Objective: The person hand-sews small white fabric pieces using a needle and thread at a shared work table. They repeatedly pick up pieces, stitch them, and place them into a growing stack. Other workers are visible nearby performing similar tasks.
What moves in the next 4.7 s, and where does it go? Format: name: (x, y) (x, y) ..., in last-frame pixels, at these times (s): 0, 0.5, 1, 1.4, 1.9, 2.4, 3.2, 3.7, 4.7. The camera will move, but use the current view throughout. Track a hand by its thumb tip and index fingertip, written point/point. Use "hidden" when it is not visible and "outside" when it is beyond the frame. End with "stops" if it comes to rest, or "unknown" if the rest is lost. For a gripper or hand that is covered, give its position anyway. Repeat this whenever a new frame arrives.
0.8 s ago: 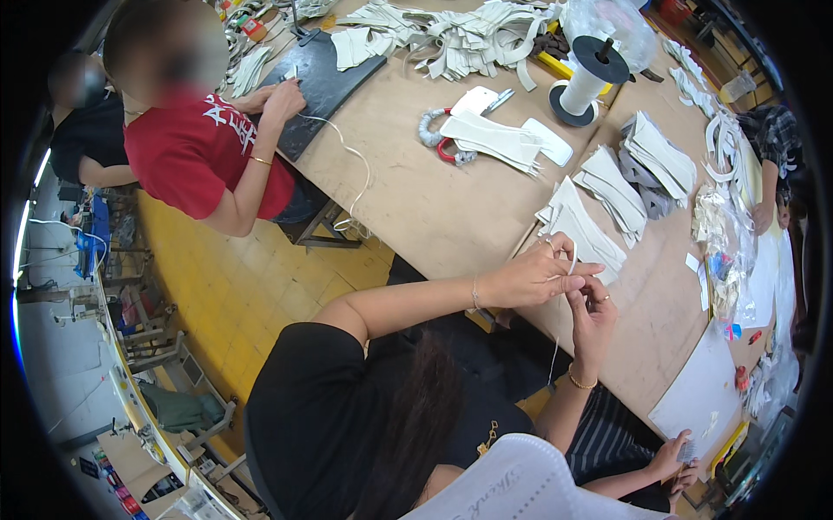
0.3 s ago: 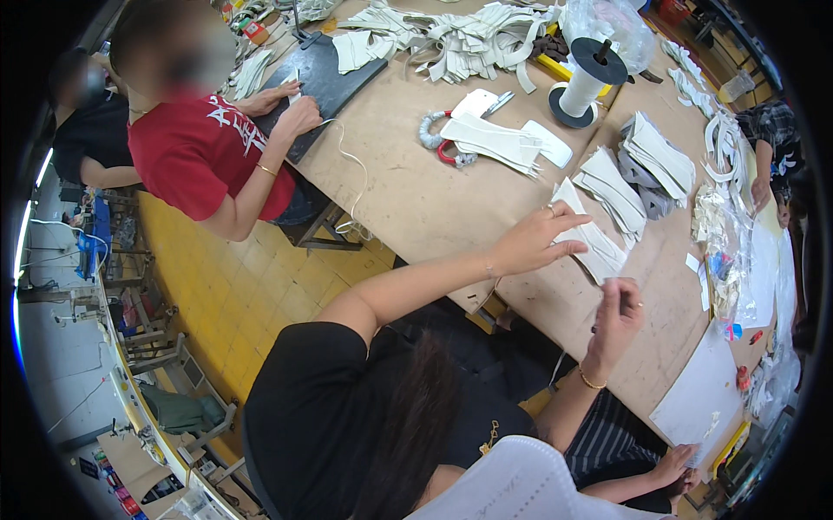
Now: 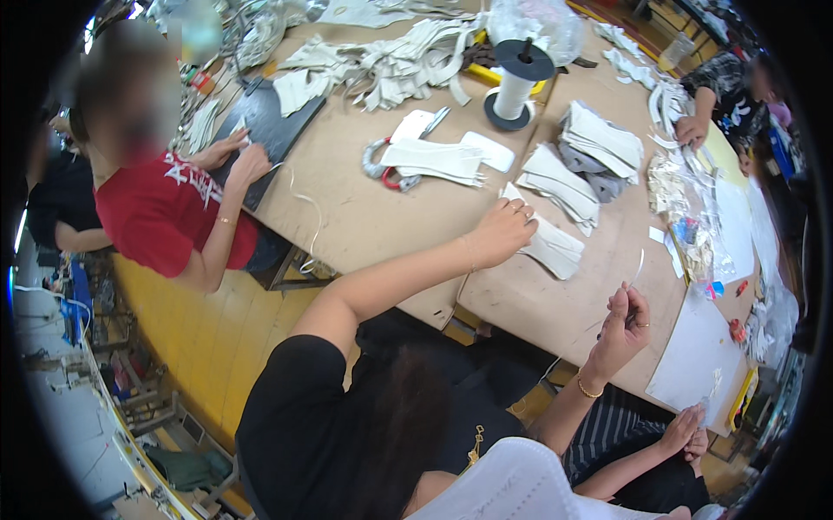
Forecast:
white fabric piece: (543, 238) (541, 246) (525, 316) (518, 317) (515, 309) (500, 297) (504, 295) (510, 297) (504, 285)
thin white tape strip: (636, 276) (647, 288) (650, 397) (615, 391) (574, 342) (483, 275) (500, 274) (525, 301) (517, 285)
small dark thread snips: (603, 333) hidden hidden hidden (541, 361) (518, 287) (524, 279) (548, 313) hidden
left hand: (526, 240)/(532, 224) (516, 264)/(520, 259) (516, 309)/(516, 301) (500, 323)/(514, 295) (491, 346)/(513, 307) (485, 313)/(500, 292) (482, 303)/(495, 286) (484, 303)/(504, 277) (519, 322)/(521, 306)
right hand: (617, 292)/(619, 290) (629, 304)/(631, 304) (632, 387)/(635, 380) (611, 404)/(602, 396) (561, 348)/(556, 348) (496, 281)/(497, 285) (509, 279)/(513, 290) (532, 304)/(537, 317) (538, 297)/(548, 313)

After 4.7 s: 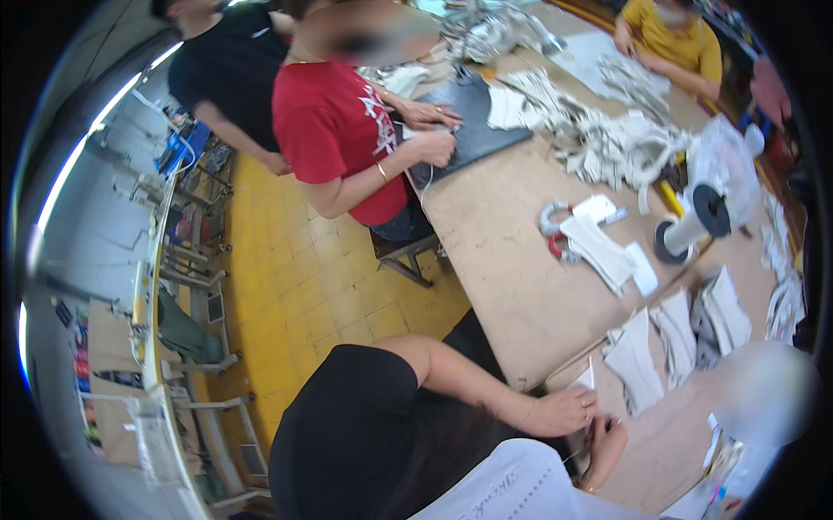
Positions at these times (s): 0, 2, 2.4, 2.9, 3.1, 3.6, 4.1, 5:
white fabric piece: (586, 385) (581, 401) (584, 400) (585, 401) (582, 411) (573, 419) (570, 419) (564, 427)
thin white tape strip: (592, 390) (595, 417) (597, 418) (600, 423) (604, 426) (612, 427) (601, 433) (606, 434)
small dark thread snips: hidden (607, 446) (608, 442) (606, 444) (609, 441) (614, 442) (584, 454) (587, 457)
left hand: (574, 421)/(584, 409) (565, 409)/(590, 398) (563, 410)/(594, 405) (565, 413)/(603, 417) (567, 422)/(593, 419) (591, 421)/(601, 422) stops
right hand: (600, 410)/(597, 427) (602, 428)/(599, 440) (601, 428)/(601, 440) (602, 432)/(602, 442) (608, 430)/(610, 437) (614, 431)/(618, 432) (588, 447)/(602, 438) (590, 451)/(606, 434)

